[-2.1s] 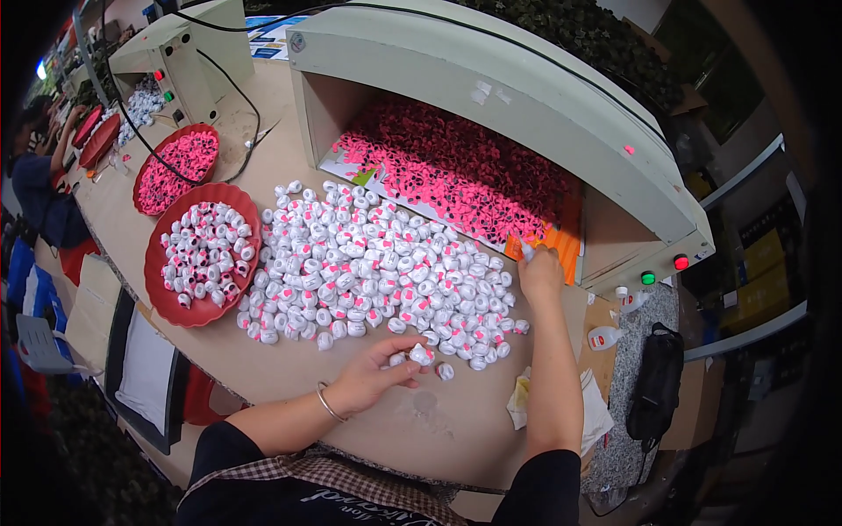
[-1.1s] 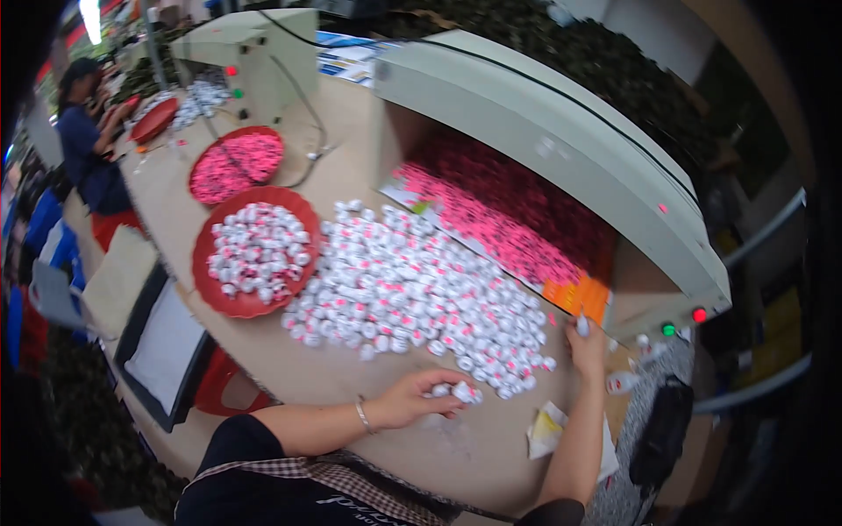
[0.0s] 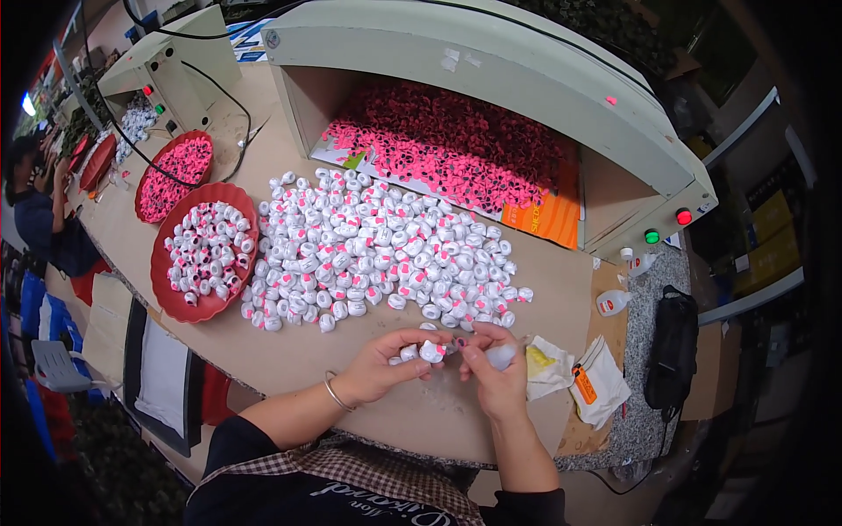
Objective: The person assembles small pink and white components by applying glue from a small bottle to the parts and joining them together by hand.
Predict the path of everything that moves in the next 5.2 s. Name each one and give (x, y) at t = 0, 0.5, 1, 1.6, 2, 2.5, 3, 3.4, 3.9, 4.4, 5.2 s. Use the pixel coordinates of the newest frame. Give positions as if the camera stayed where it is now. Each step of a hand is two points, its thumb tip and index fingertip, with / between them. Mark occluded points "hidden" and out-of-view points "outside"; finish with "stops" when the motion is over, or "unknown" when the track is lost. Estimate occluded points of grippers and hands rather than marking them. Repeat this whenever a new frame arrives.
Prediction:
small translucent glue bottle: (499, 356) (493, 372) (476, 369) (469, 366) (469, 366) (469, 366) (465, 365) (474, 360) (494, 342) (483, 351) (496, 362)
white plastic shell with pink mark: (432, 351) (433, 352) (436, 352) (434, 351) (434, 350) (435, 350) (434, 351) (416, 323) hidden hidden hidden
white plastic shell with pink mark: (409, 352) (409, 353) (410, 356) (409, 351) (406, 349) (407, 349) (406, 351) (380, 342) (346, 328) (430, 343) (425, 334)
small pink and black insert: (455, 343) (451, 359) (441, 358) (438, 357) (438, 355) (439, 355) (438, 356) (417, 331) hidden hidden hidden
left hand: (424, 364)/(439, 337) (430, 367)/(441, 339) (428, 366)/(440, 340) (423, 363)/(438, 341) (423, 360)/(437, 336) (422, 357)/(436, 336) (422, 358)/(435, 337) (399, 330)/(411, 309) (353, 300)/(367, 282) (430, 357)/(444, 329) (419, 343)/(435, 320)
right hand: (465, 349)/(472, 326) (461, 364)/(467, 358) (446, 362)/(453, 360) (438, 364)/(446, 354) (437, 363)/(444, 351) (438, 364)/(446, 348) (437, 363)/(445, 353) (444, 354)/(454, 329) (473, 348)/(490, 322) (472, 360)/(489, 324) (501, 365)/(505, 346)

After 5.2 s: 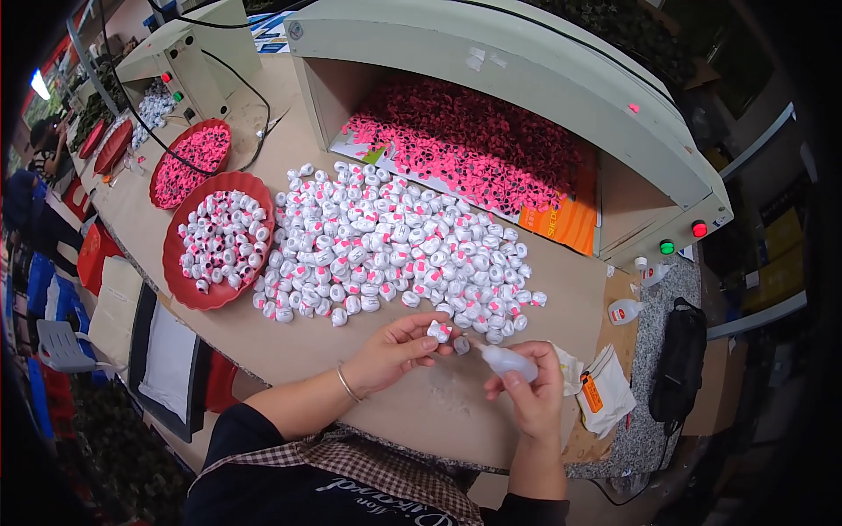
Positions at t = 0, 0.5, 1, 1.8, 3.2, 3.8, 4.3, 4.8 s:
small translucent glue bottle: (508, 363) (500, 362) (496, 361) (493, 361) (490, 360) (496, 361) (558, 242) (534, 217)
right hand: (512, 367)/(517, 348) (500, 367)/(510, 352) (497, 365)/(508, 350) (491, 365)/(505, 350) (487, 365)/(500, 351) (498, 364)/(509, 349) (542, 245)/(547, 240) (537, 225)/(540, 212)

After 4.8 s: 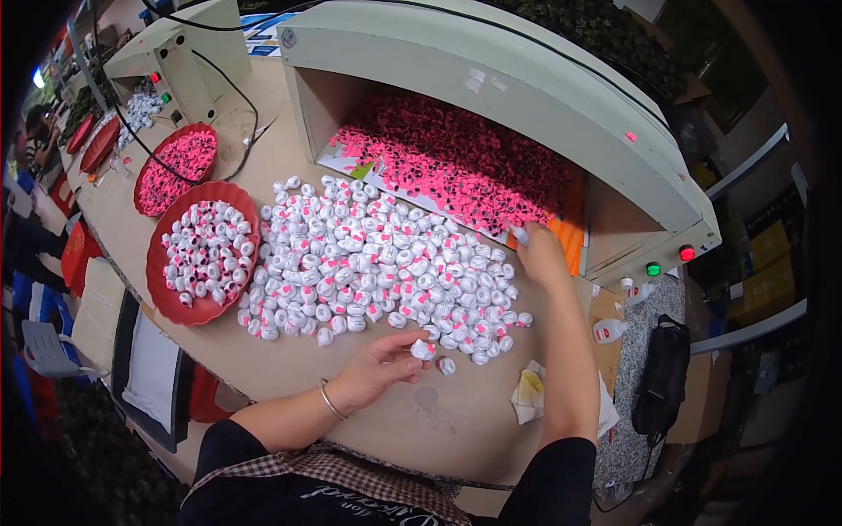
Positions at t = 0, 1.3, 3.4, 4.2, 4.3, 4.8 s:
small translucent glue bottle: (520, 235) (468, 383) (481, 361) (469, 372) (469, 371) (524, 363)
white plastic shell with pink mark: (422, 350) (434, 370) hidden hidden hidden hidden
white plastic shell with pink mark: hidden (396, 379) (308, 327) (434, 381) (434, 380) (427, 358)
left hand: (415, 362)/(425, 334) (423, 384)/(438, 357) (297, 293)/(321, 286) (428, 380)/(443, 360) (428, 378)/(442, 358) (415, 365)/(429, 342)
right hand: (523, 244)/(526, 231) (440, 380)/(445, 369) (467, 367)/(476, 337) (456, 376)/(470, 348) (458, 375)/(470, 347) (516, 372)/(524, 349)

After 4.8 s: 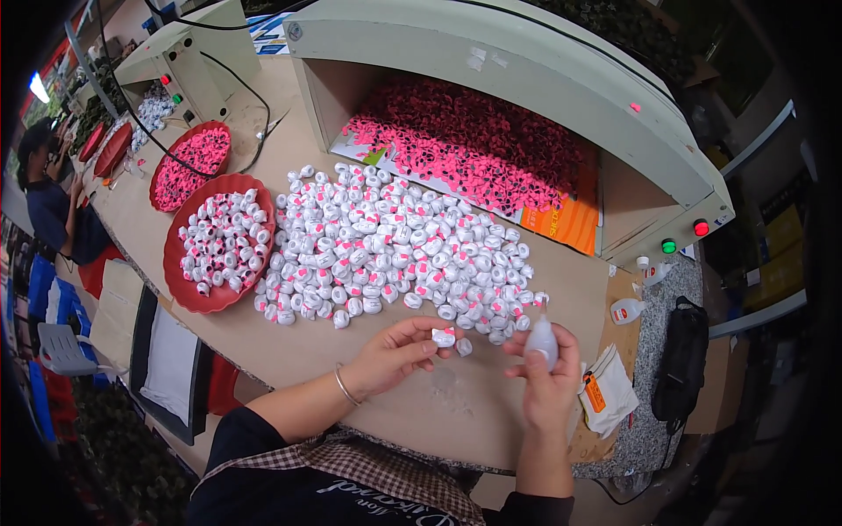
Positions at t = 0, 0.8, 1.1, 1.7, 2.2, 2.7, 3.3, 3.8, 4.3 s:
small translucent glue bottle: (541, 342) (499, 364) (496, 365) (497, 363) (501, 364) (497, 364) (493, 363) (501, 363) (555, 237)
right hand: (533, 351)/(541, 328) (497, 369)/(509, 354) (493, 368)/(505, 353) (494, 368)/(507, 353) (496, 368)/(510, 353) (494, 369)/(506, 353) (489, 369)/(501, 352) (501, 366)/(514, 350) (538, 238)/(542, 231)

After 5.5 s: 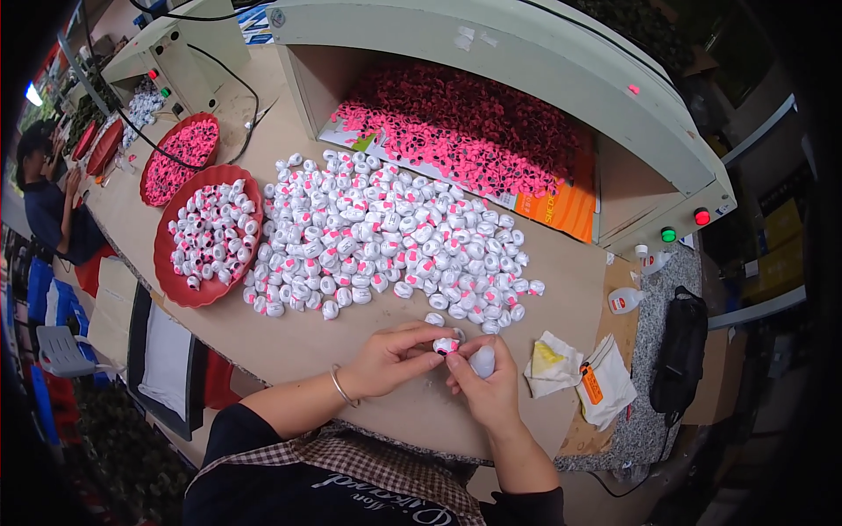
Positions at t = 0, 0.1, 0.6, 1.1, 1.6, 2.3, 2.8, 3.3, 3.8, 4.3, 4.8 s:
small translucent glue bottle: (482, 360) (481, 357) (482, 355) (475, 358) (508, 343) (536, 334) (496, 340) (508, 331) (514, 359) (492, 354) (489, 352)
white plastic shell with pink mark: (445, 346) (442, 344) (445, 339) (439, 347) (339, 262) hidden hidden hidden hidden hidden hidden
white plastic shell with pink mark: hidden hidden hidden hidden hidden hidden (420, 317) (435, 326) (430, 324) (423, 313) (422, 317)
small pink and black insert: (446, 352) (443, 351) (444, 347) (442, 352) (337, 270) hidden hidden hidden hidden hidden hidden
right hand: (452, 356)/(458, 351) (450, 352)/(459, 345) (449, 351)/(454, 340) (444, 358)/(452, 349) (484, 339)/(499, 318) (523, 330)/(537, 304) (487, 342)/(496, 311) (502, 337)/(509, 308) (516, 369)/(522, 345) (490, 361)/(502, 343) (487, 357)/(500, 341)

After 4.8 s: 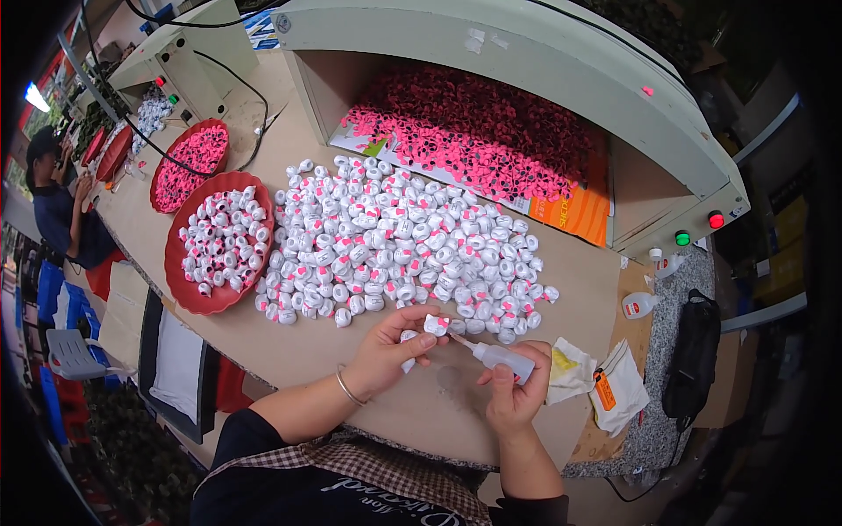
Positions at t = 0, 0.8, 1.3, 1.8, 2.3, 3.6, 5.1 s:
small translucent glue bottle: (503, 360) (502, 361) (498, 360) (496, 363) (499, 363) (563, 275) (514, 367)
white plastic shell with pink mark: (435, 325) (437, 327) (439, 329) (437, 326) (440, 327) (437, 329) (448, 341)
left hand: (429, 338)/(436, 311) (430, 341)/(437, 314) (430, 342)/(438, 315) (430, 340)/(438, 311) (433, 342)/(440, 311) (433, 343)/(439, 315) (442, 358)/(452, 331)
right hand: (500, 365)/(514, 349) (497, 364)/(512, 348) (494, 366)/(509, 349) (492, 367)/(507, 351) (496, 368)/(510, 350) (540, 267)/(547, 264) (484, 360)/(490, 356)

